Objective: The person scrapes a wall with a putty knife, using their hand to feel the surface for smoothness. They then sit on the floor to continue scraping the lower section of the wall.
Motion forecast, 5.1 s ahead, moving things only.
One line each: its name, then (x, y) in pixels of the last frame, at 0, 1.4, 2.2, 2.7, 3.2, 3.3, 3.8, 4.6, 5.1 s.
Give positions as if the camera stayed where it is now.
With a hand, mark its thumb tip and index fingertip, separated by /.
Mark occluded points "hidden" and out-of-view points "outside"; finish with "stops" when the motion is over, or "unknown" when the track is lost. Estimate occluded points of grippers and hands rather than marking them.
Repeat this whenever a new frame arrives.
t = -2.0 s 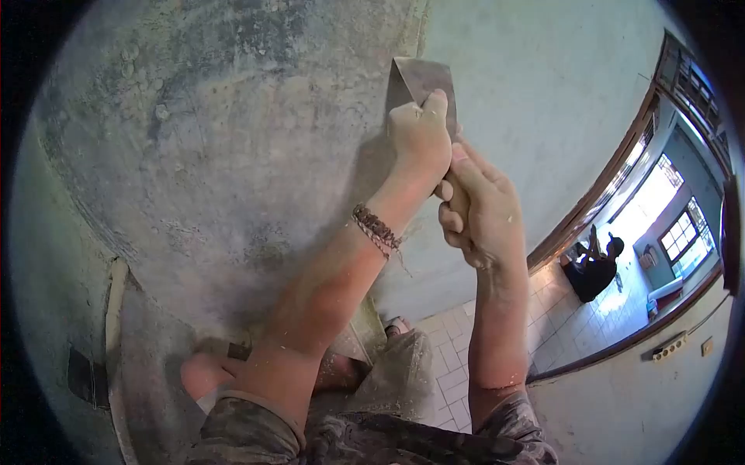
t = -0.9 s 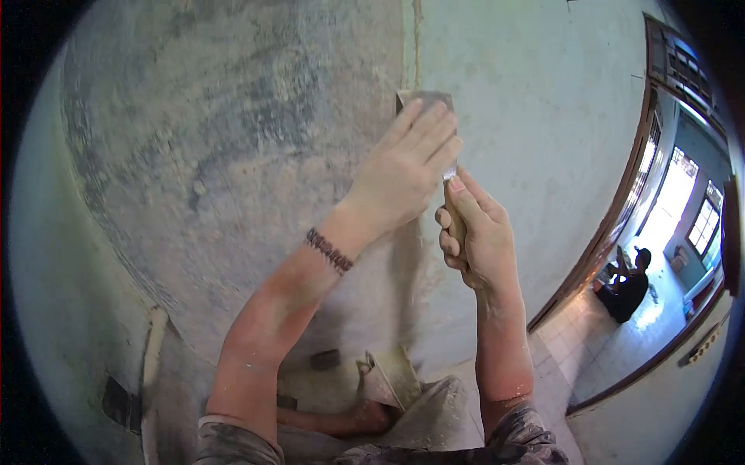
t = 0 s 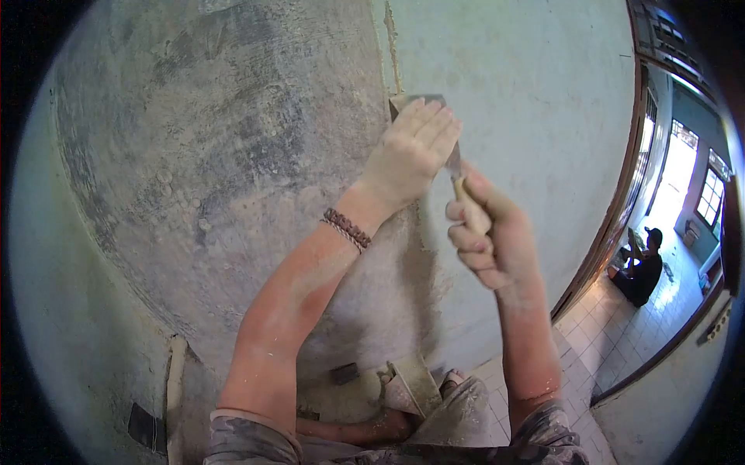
putty knife with wooden handle: (449, 157) (432, 111) (442, 142) (434, 60) (443, 54) (440, 69) (427, 38) outside outside
left hand: (441, 146)/(459, 122) (423, 95)/(446, 73) (434, 126)/(454, 105) (430, 49)/(446, 30) (436, 45)/(452, 24) (433, 56)/(448, 36) (415, 28)/(436, 10) outside outside
right hand: (476, 180)/(452, 165) (453, 126)/(431, 115) (465, 155)/(444, 148) (453, 70)/(441, 80) (466, 65)/(456, 81) (462, 76)/(449, 93) (442, 39)/(440, 54) outside outside

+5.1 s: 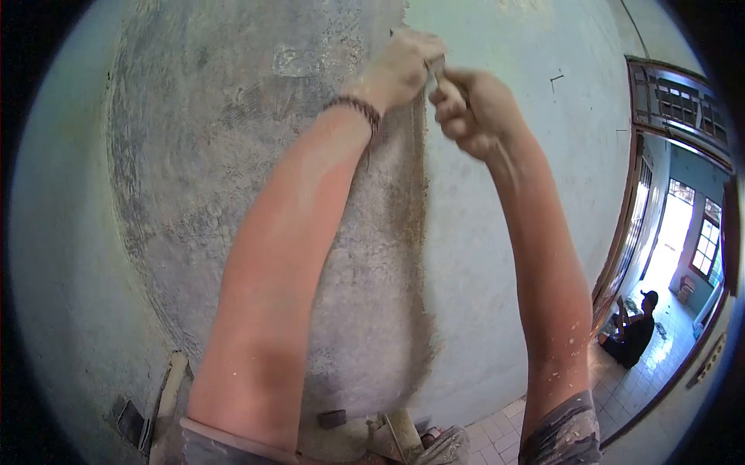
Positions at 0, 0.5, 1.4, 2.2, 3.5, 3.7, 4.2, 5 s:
putty knife with wooden handle: (435, 67) (447, 40) (436, 143) (444, 93) (424, 4) (423, 4) (428, 5) (421, 1)
left hand: (430, 64)/(447, 56) (434, 35)/(458, 30) (435, 142)/(447, 119) (392, 183)/(395, 141) unknown
right hand: (448, 68)/(445, 84) (458, 43)/(453, 51) (424, 167)/(432, 157) (453, 122)/(446, 108) (433, 19)/(432, 10) (433, 16)/(438, 29) (438, 14)/(435, 15) (436, 22)/(431, 8)

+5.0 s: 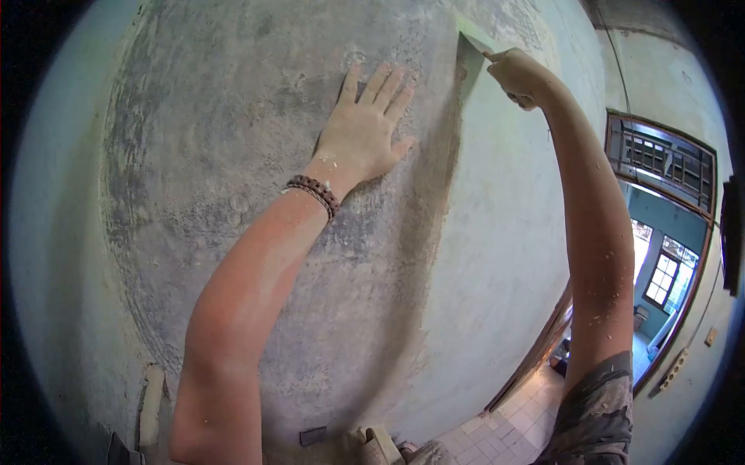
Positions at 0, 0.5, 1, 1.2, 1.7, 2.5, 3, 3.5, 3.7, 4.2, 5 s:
putty knife with wooden handle: (483, 48) (479, 44) (480, 46) (480, 43) (477, 37) (481, 37) (480, 48) (476, 45) (477, 34) (483, 40) (366, 451)
right hand: (493, 72)/(486, 55) (486, 62)/(488, 77) (485, 59)/(499, 71) (489, 61)/(500, 71) (479, 53)/(494, 66) (486, 52)/(490, 68) (484, 62)/(484, 71) (477, 64)/(488, 82) (479, 47)/(486, 66) (483, 61)/(485, 74) (382, 463)/(373, 458)

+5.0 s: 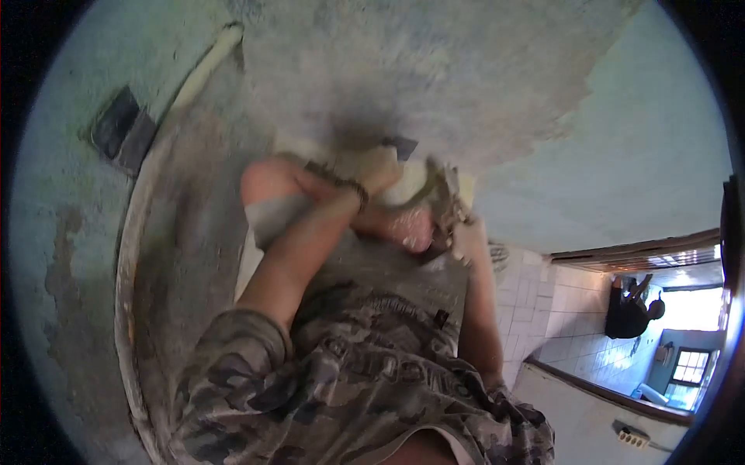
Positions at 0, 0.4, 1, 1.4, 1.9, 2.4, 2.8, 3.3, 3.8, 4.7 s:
dark piece of sandpaper: (400, 148) (395, 148) (435, 114) hidden hidden hidden hidden hidden hidden hidden
left hand: (396, 165)/(389, 165) (385, 157)/(374, 151) (429, 124)/(416, 128) (552, 23)/(548, 14) unknown
right hand: (449, 217)/(445, 206) (437, 211)/(436, 188) (447, 150)/(475, 117) unknown

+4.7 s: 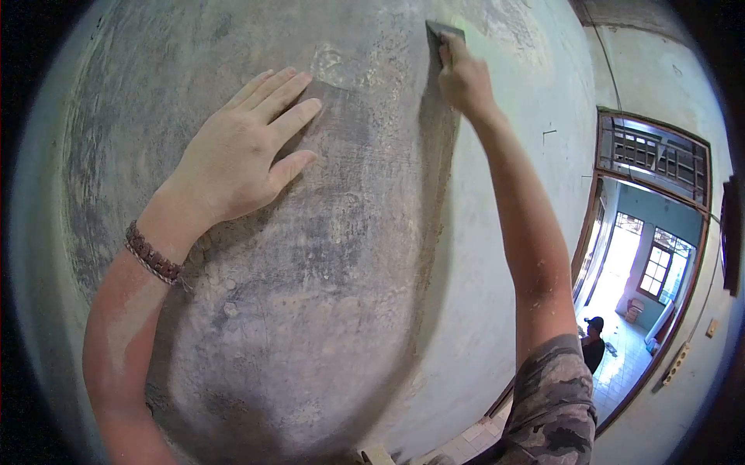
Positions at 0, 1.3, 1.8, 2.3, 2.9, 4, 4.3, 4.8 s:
dark piece of sandpaper: (445, 33) (439, 17) (435, 15) (437, 3) (394, 263) outside outside outside
left hand: (300, 150)/(310, 100) (326, 113)/(335, 64) (344, 105)/(353, 54) (327, 116)/(335, 63) (313, 242)/(311, 183) outside/(276, 462) outside outside
right hand: (443, 47)/(439, 29) (440, 27)/(437, 13) (438, 26)/(434, 13) (436, 13)/(433, 0) (388, 311)/(389, 269) outside outside outside

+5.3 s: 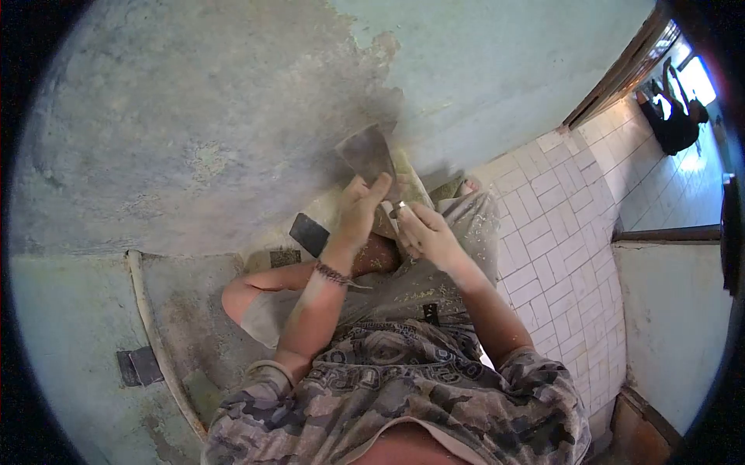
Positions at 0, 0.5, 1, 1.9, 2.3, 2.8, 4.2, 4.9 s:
putty knife with wooden handle: (377, 172) (377, 118) (372, 118) (354, 100) (359, 115) (345, 100) (335, 61) (346, 67)
left hand: (379, 173)/(389, 169) (396, 117)/(408, 123) (392, 98)/(399, 107) (384, 85)/(399, 97) (390, 92)/(398, 102) (382, 71)/(396, 82) (356, 25)/(377, 40) (350, 31)/(371, 43)
right hand: (398, 219)/(395, 225) (407, 148)/(402, 148) (401, 135)/(398, 127) (405, 127)/(395, 115) (409, 133)/(390, 132) (403, 127)/(387, 121) (394, 95)/(377, 93) (383, 95)/(377, 68)

